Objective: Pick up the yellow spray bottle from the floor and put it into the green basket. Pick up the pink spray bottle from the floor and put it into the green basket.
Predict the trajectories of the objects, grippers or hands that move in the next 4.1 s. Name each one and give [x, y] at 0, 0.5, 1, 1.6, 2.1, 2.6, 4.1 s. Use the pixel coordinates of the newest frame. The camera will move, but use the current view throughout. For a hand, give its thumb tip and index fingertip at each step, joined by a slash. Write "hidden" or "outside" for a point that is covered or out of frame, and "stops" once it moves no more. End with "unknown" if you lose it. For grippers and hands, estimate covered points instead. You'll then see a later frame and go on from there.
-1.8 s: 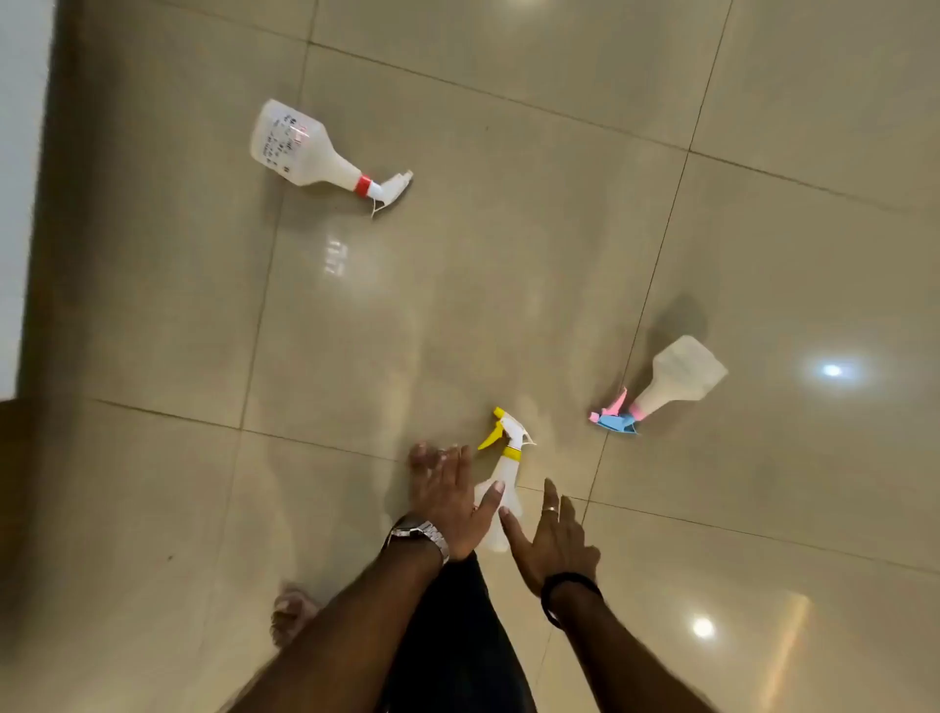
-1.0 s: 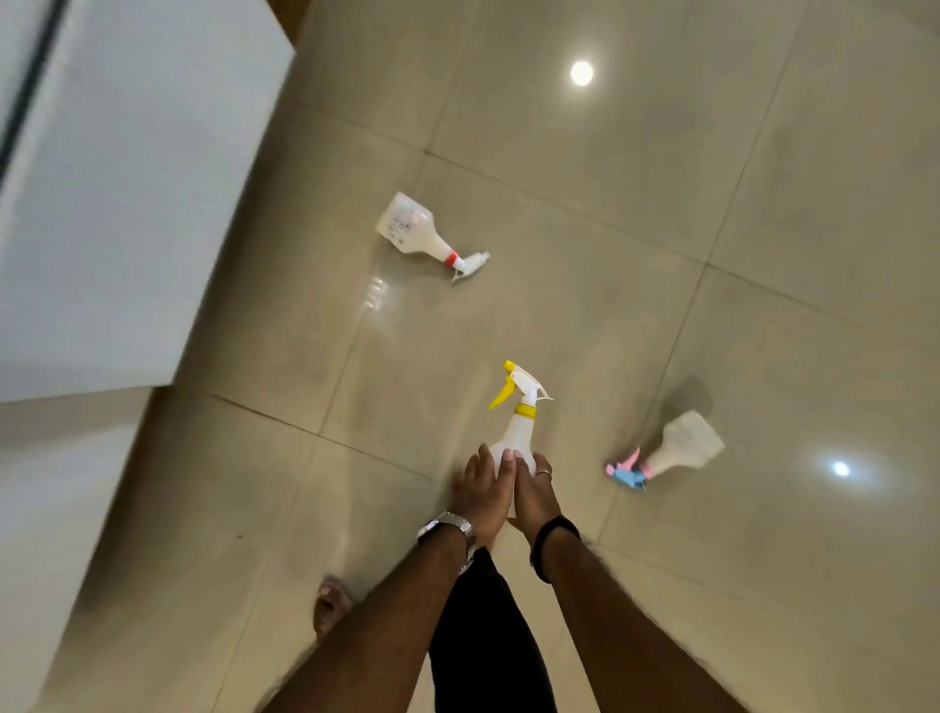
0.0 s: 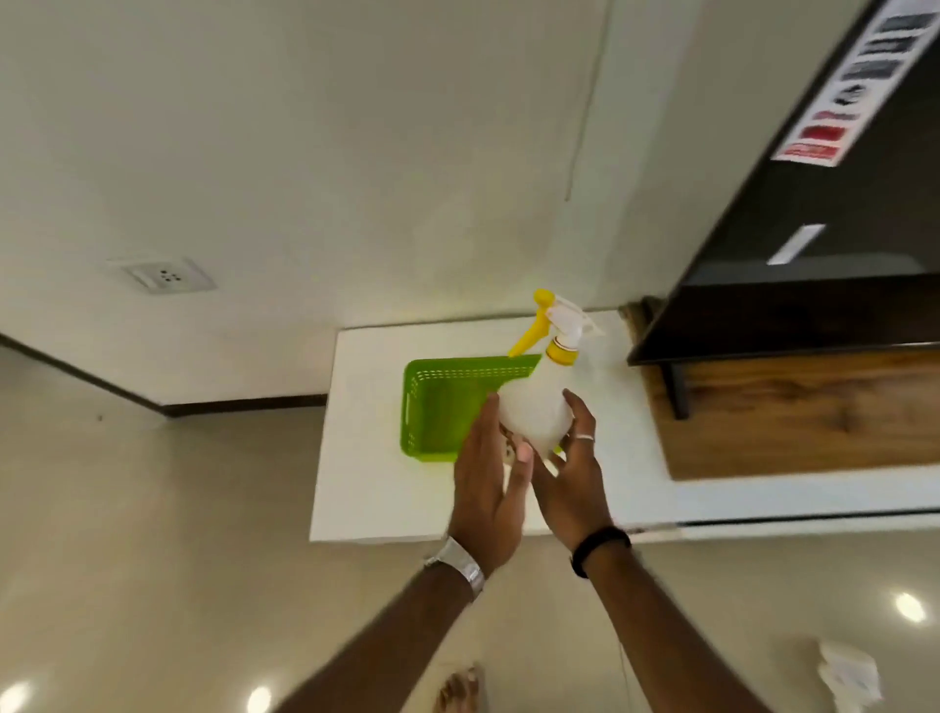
spray bottle with yellow trigger: [540, 395] [449, 384] [444, 392] [422, 409] [416, 414] stops
left hand: [521, 436]/[494, 394] [446, 408]/[434, 377] [439, 408]/[428, 383] [428, 435]/[416, 418] [426, 460]/[417, 437] [628, 652]/[603, 576] outside
right hand: [518, 437]/[559, 390] [443, 411]/[456, 370] [445, 417]/[455, 372] [456, 447]/[479, 395] [463, 465]/[477, 421] [636, 690]/[653, 621] outside

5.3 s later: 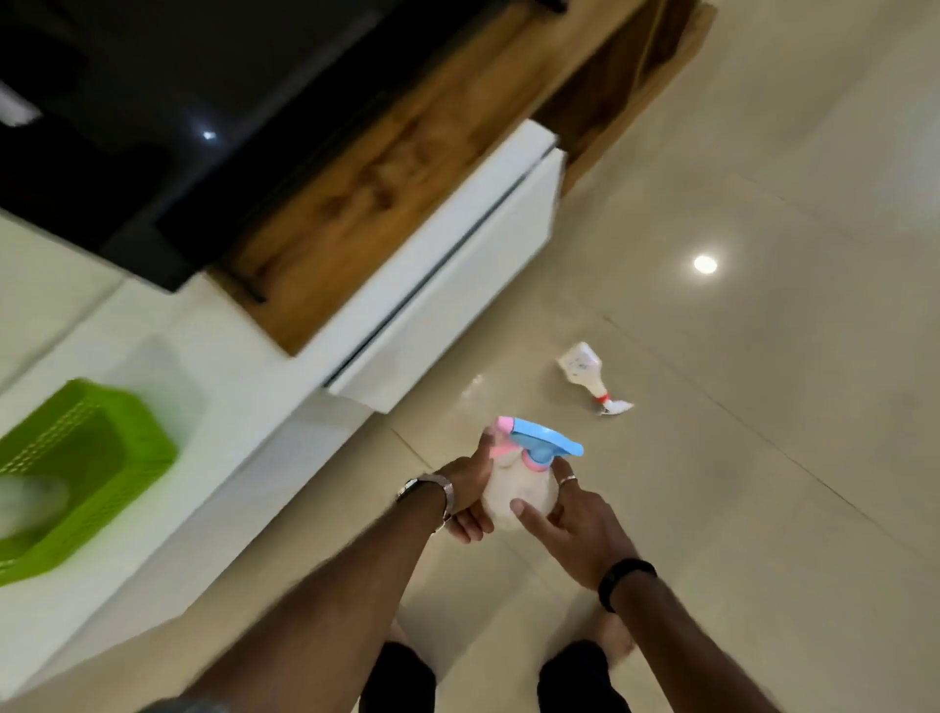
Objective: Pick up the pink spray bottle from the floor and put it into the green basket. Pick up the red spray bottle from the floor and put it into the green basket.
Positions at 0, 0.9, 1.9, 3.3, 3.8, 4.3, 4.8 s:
spray bottle with pink and blue trigger: [520, 482] outside [42, 456] stops
spray bottle with red collar: [587, 373] [587, 373] [587, 373] [587, 373] [599, 370] [607, 278] [343, 372]
left hand: [487, 429]/[491, 513] outside [12, 531]/[5, 509] [580, 377]/[606, 360] [599, 392]/[598, 357] [613, 309]/[588, 262] [349, 395]/[293, 364]
right hand: [507, 502]/[528, 483] outside/[14, 447] [27, 471]/[24, 438] [613, 406]/[640, 377] [626, 386]/[663, 386] [601, 271]/[604, 274] [327, 390]/[349, 395]

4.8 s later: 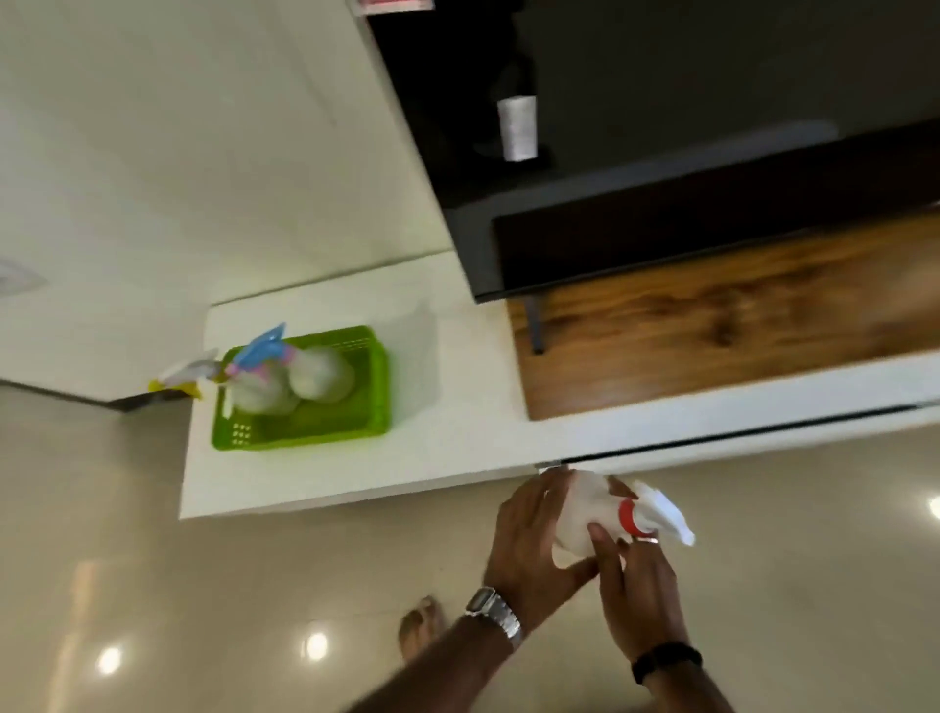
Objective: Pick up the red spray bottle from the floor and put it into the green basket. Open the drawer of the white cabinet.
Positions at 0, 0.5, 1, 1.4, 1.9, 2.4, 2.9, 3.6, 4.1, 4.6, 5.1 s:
spray bottle with red collar: [598, 515] [317, 383] [332, 398] stops
white cabinet drawer: [374, 495] [374, 495] [374, 495] [374, 495] [374, 495] [389, 489] [388, 492] [380, 515] [370, 561] [370, 601] [368, 626]
left hand: [593, 547]/[555, 470] [283, 472]/[268, 431] [283, 488]/[275, 442] [286, 501]/[276, 442] [249, 578]/[219, 569] [193, 513]/[193, 507] [192, 513]/[197, 520] [298, 596]/[280, 543] [294, 684]/[275, 619] outside outside
right hand: [578, 529]/[577, 525] [309, 392]/[344, 389] [327, 406]/[353, 390] [342, 410]/[366, 397] [377, 525]/[389, 473] [363, 573]/[370, 523] [365, 568]/[371, 516] [365, 586]/[380, 523] [366, 679]/[380, 603] outside/[388, 693] outside

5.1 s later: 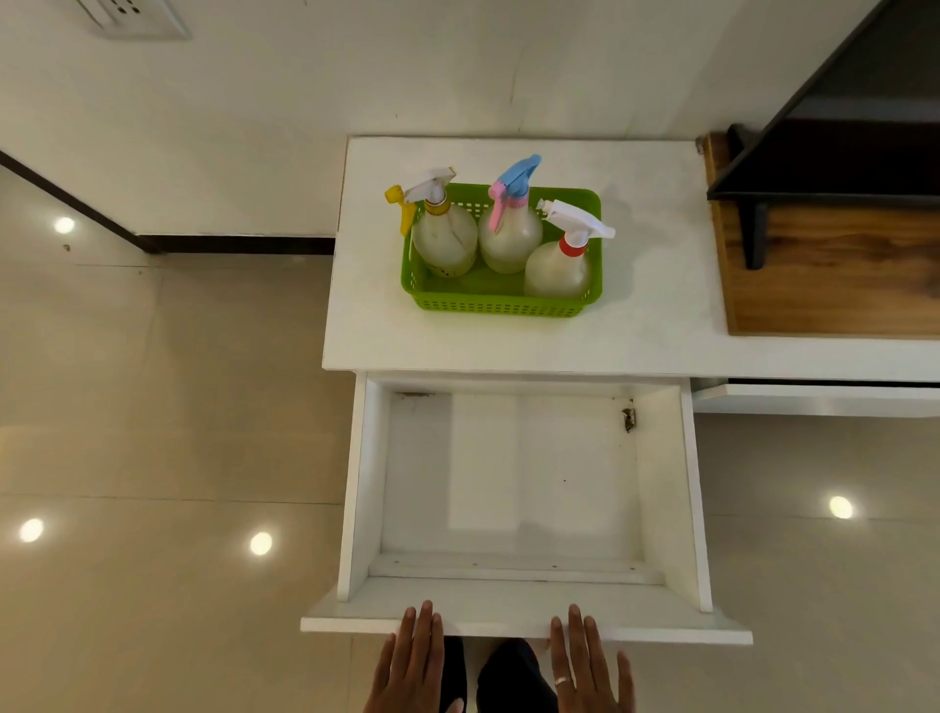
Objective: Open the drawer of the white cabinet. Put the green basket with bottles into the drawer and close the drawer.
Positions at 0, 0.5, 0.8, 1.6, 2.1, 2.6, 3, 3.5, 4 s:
spray bottle with yellow trigger: [444, 234] [444, 234] [444, 234] [425, 305] [422, 439] [414, 499] [417, 506] [403, 503] [403, 503]
spray bottle with pink and blue trigger: [510, 229] [510, 229] [510, 229] [496, 301] [496, 428] [471, 488] [468, 498] [453, 496] [453, 496]
spray bottle with red collar: [560, 266] [560, 266] [560, 266] [547, 345] [547, 477] [514, 527] [506, 531] [488, 528] [488, 528]
green plastic basket: [501, 254] [501, 254] [501, 254] [488, 322] [488, 452] [465, 510] [462, 515] [446, 511] [446, 511]
left hand: [472, 699]/[433, 637] [414, 433]/[389, 382] [392, 246]/[386, 238] [385, 347]/[392, 368] [384, 485]/[394, 494] [389, 542]/[385, 541] [394, 562]/[408, 550] [427, 582]/[406, 602] [434, 600]/[431, 611]
right hand: [535, 688]/[557, 647] [569, 433]/[594, 379] [612, 261]/[622, 244] [597, 361]/[590, 358] [599, 501]/[591, 466] [543, 546]/[538, 528] [536, 549]/[537, 531] [546, 509]/[532, 525] [521, 493]/[512, 513]

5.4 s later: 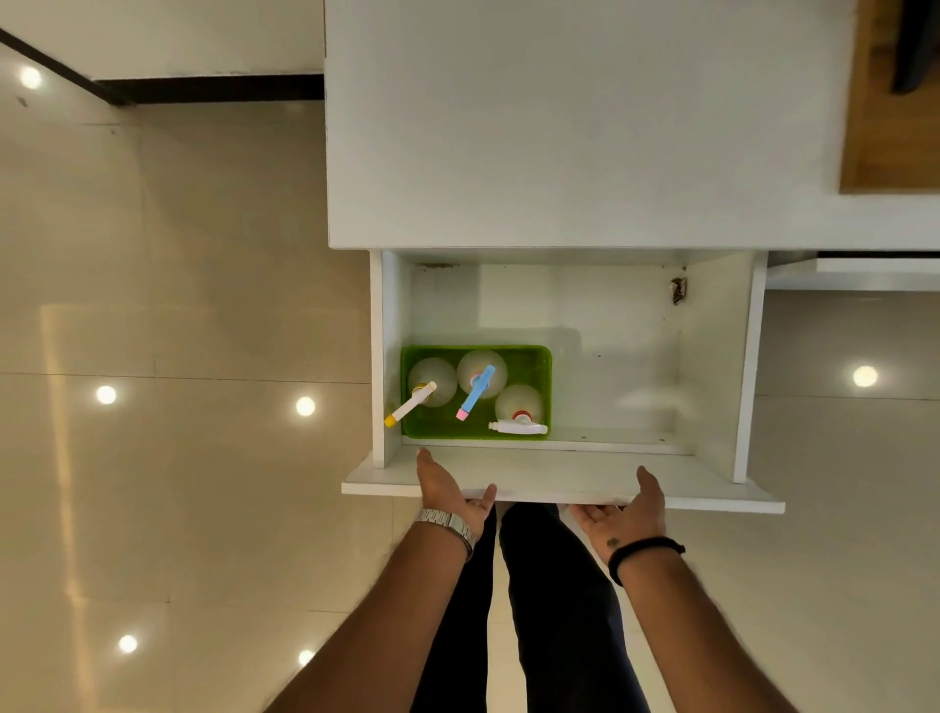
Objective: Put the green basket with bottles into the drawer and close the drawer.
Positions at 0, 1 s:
spray bottle with yellow trigger: [430, 384] [428, 296]
spray bottle with pink and blue trigger: [482, 376] [481, 288]
spray bottle with red collar: [520, 409] [519, 324]
green plastic basket: [476, 393] [474, 304]
white cabinet drawer: [566, 379] [562, 324]
left hand: [427, 443]/[443, 477] [416, 342]/[444, 371]
right hand: [634, 463]/[609, 473] [636, 353]/[610, 373]

